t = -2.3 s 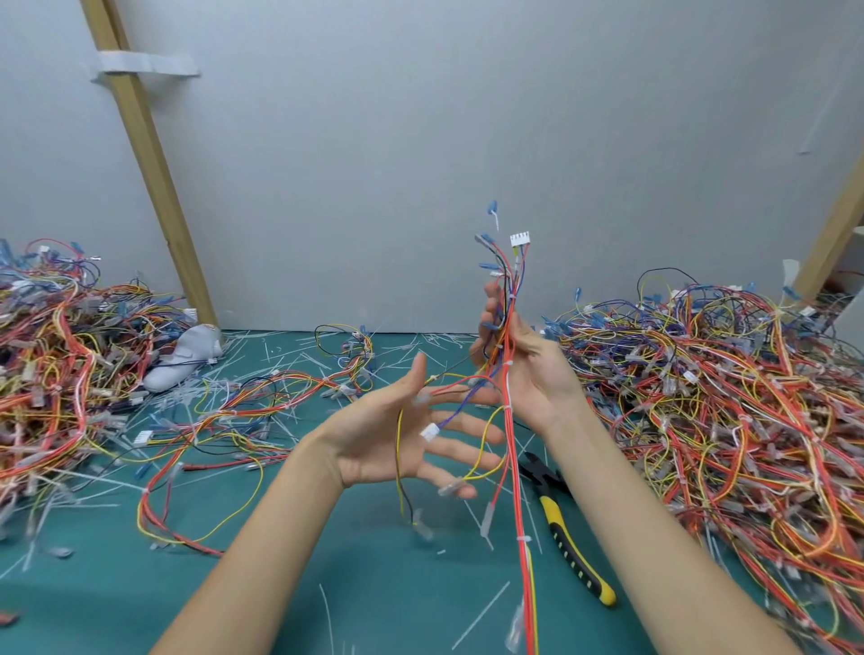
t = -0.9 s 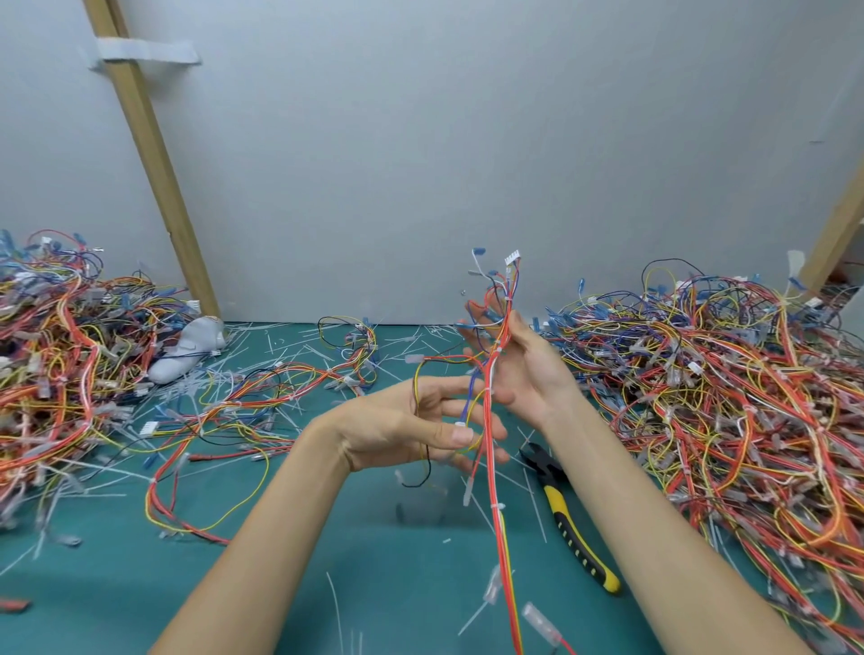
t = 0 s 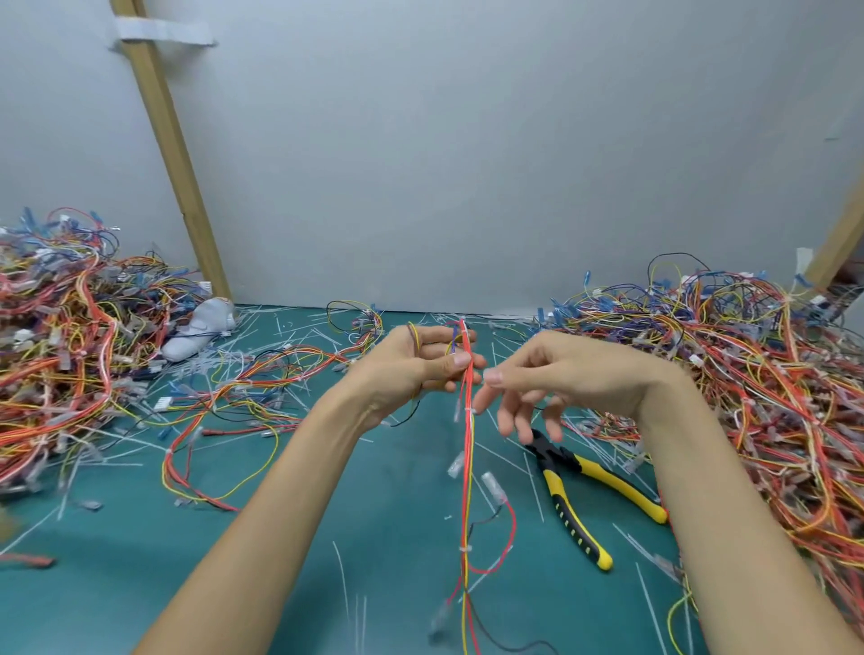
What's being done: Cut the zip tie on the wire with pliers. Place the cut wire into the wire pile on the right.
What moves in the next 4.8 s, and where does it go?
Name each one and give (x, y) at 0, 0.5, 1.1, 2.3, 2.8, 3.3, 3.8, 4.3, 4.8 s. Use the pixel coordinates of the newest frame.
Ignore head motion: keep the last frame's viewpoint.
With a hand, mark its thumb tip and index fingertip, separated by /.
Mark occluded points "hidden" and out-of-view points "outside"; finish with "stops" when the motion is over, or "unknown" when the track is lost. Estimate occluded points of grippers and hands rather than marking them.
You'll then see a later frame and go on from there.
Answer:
red and yellow wire harness: (468, 405) (469, 403) (496, 314) (478, 347) (484, 347) (466, 368) (477, 360) (551, 346) (718, 340)
left hand: (471, 357)/(479, 338) (455, 336)/(462, 328) (432, 341)/(447, 359) (423, 326)/(453, 332) (434, 322)/(462, 324) (394, 330)/(412, 330) (403, 324)/(404, 332) (483, 337)/(476, 332) (646, 376)/(648, 351)
right hand: (481, 375)/(475, 411) (456, 385)/(448, 394) (502, 299)/(490, 300) (474, 385)/(478, 436) (458, 397)/(446, 378) (503, 372)/(489, 338) (515, 361)/(504, 324) (599, 306)/(588, 274) (740, 290)/(726, 293)

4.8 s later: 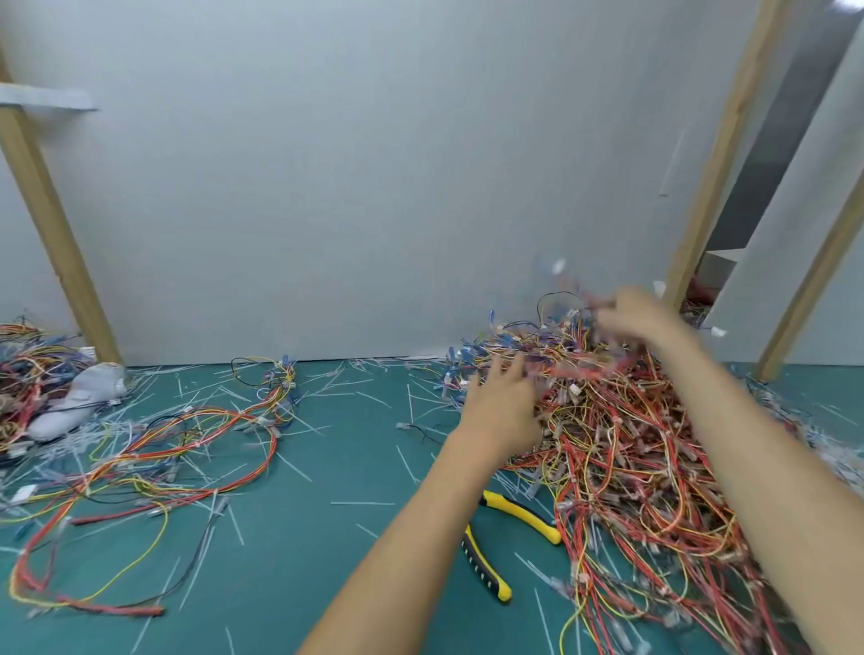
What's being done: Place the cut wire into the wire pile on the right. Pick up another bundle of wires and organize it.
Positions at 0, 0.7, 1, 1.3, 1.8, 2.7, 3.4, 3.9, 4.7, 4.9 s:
red wire harness with zip ties: (182, 435) (182, 435) (182, 435) (182, 435) (182, 435) (195, 440) (171, 198) (255, 377) (383, 464) (400, 485)
looped red and yellow wire harness: (142, 493) (142, 493) (142, 493) (142, 493) (142, 493) (142, 493) (142, 493) (142, 493) (189, 442) (193, 443)
left hand: (530, 406)/(532, 382) (393, 463)/(414, 458) (324, 488)/(343, 484) (322, 496)/(339, 492) (319, 494)/(337, 487) (248, 412)/(235, 425) (225, 171)/(224, 179) (335, 287)/(354, 309) (221, 476)/(238, 483) (183, 480)/(203, 466)
right hand: (601, 322)/(593, 324) (412, 422)/(397, 382) (356, 482)/(339, 451) (353, 492)/(341, 483) (357, 490)/(340, 486) (358, 489)/(336, 470) (355, 489)/(334, 473) (348, 369)/(312, 386) (431, 354)/(405, 372) (426, 358)/(403, 371)

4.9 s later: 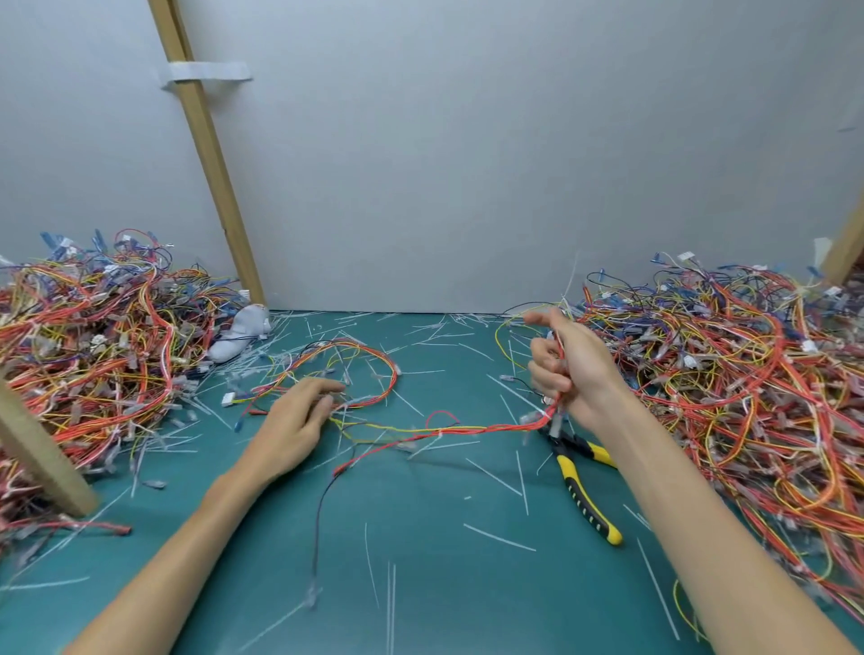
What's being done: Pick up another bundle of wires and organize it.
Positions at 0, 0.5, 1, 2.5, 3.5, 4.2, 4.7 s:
red wire harness with zip ties: (513, 427) (575, 437) (598, 453) (459, 451) (466, 400) (453, 406) (451, 410)
looped red and yellow wire harness: (335, 371) (317, 378) (339, 384) (282, 365) stops
left hand: (326, 402)/(340, 392) (265, 393)/(269, 381) (322, 389)/(337, 372) (393, 410)/(394, 413) (403, 323)/(452, 362) (384, 300)/(450, 332) (388, 296)/(457, 327)
right hand: (546, 309)/(521, 320) (551, 330)/(527, 345) (557, 334)/(529, 354) (403, 469)/(422, 473) (449, 400)/(434, 394) (447, 422)/(431, 411) (449, 419)/(438, 407)

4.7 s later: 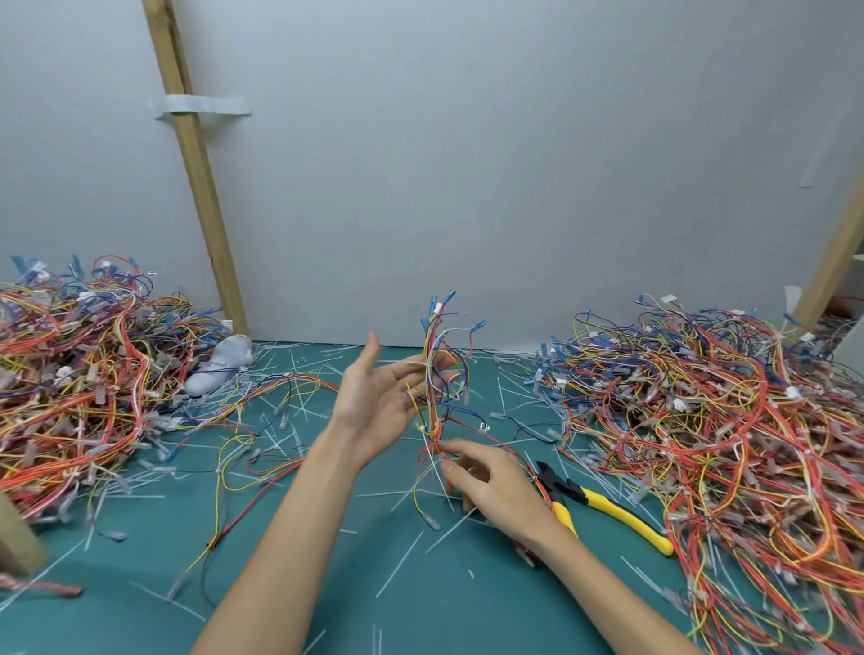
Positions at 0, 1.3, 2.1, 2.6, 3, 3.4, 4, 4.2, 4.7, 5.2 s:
red wire harness with zip ties: (443, 452) (448, 451) (479, 443) (484, 443) (477, 449) (472, 450) (478, 448) (477, 443) (495, 447) (467, 457)
left hand: (381, 333)/(450, 367) (405, 321)/(453, 353) (438, 313)/(467, 327) (408, 329)/(441, 348) (422, 374)/(448, 393) (419, 369)/(446, 387) (425, 386)/(446, 387) (461, 431)/(482, 417) (478, 492)/(523, 475) (463, 479)/(495, 475)
right hand: (440, 462)/(429, 450) (501, 400)/(486, 383) (467, 399)/(452, 389) (491, 416)/(477, 389) (482, 423)/(468, 393) (478, 422)/(460, 385) (483, 416)/(469, 372) (486, 405)/(477, 368) (503, 375)/(501, 344) (507, 393)/(512, 364)

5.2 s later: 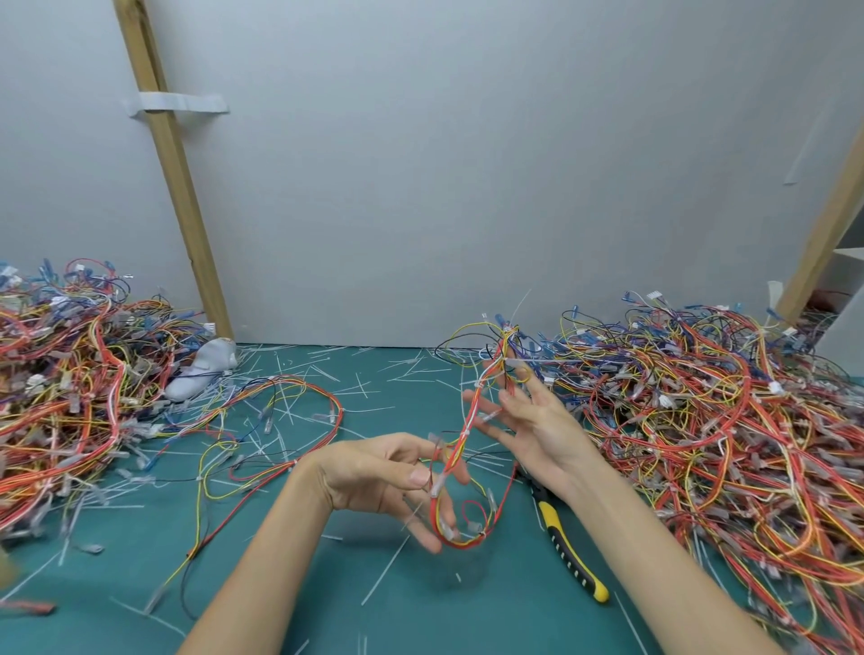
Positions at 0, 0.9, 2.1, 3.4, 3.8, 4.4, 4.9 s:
red wire harness with zip ties: (452, 459) (430, 447) (436, 361) (399, 382) (402, 385) (401, 388) (388, 405)
left hand: (447, 483)/(480, 478) (424, 459)/(451, 449) (435, 385)/(466, 362) (402, 349)/(415, 348) (405, 356)/(407, 355) (410, 360)/(410, 356) (402, 378)/(418, 378)
right hand: (493, 393)/(498, 364) (495, 390)/(498, 358) (513, 355)/(516, 331) (465, 386)/(387, 428) (460, 386)/(382, 434) (455, 393)/(381, 443) (456, 409)/(393, 457)

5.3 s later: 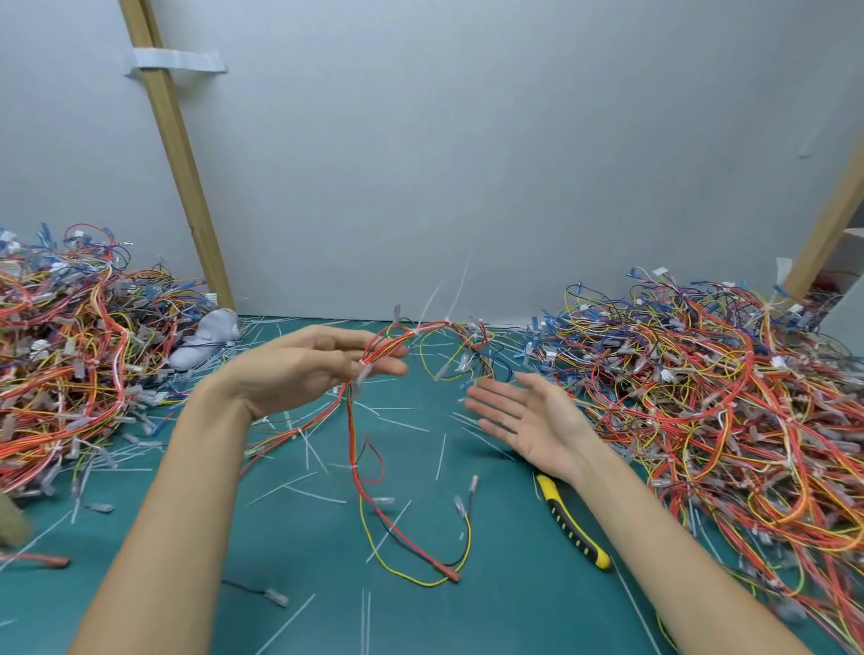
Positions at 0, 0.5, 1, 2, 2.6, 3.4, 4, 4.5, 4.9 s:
red wire harness with zip ties: (371, 361) (432, 461) (417, 460) (404, 465) (417, 460) (419, 458) (415, 440) (417, 440) (420, 458)
left hand: (367, 376)/(399, 357) (404, 471)/(445, 476) (373, 454)/(404, 464) (427, 346)/(437, 341) (462, 389)/(475, 395) (469, 420)/(471, 425) (443, 381)/(443, 397) (463, 382)/(468, 397) (366, 299)/(378, 306)
right hand: (507, 378)/(474, 388) (499, 363)/(465, 375) (488, 394)/(478, 350) (482, 395)/(470, 352) (492, 367)/(488, 345) (487, 374)/(501, 344) (498, 364)/(515, 336) (495, 363)/(512, 341) (509, 375)/(518, 350)

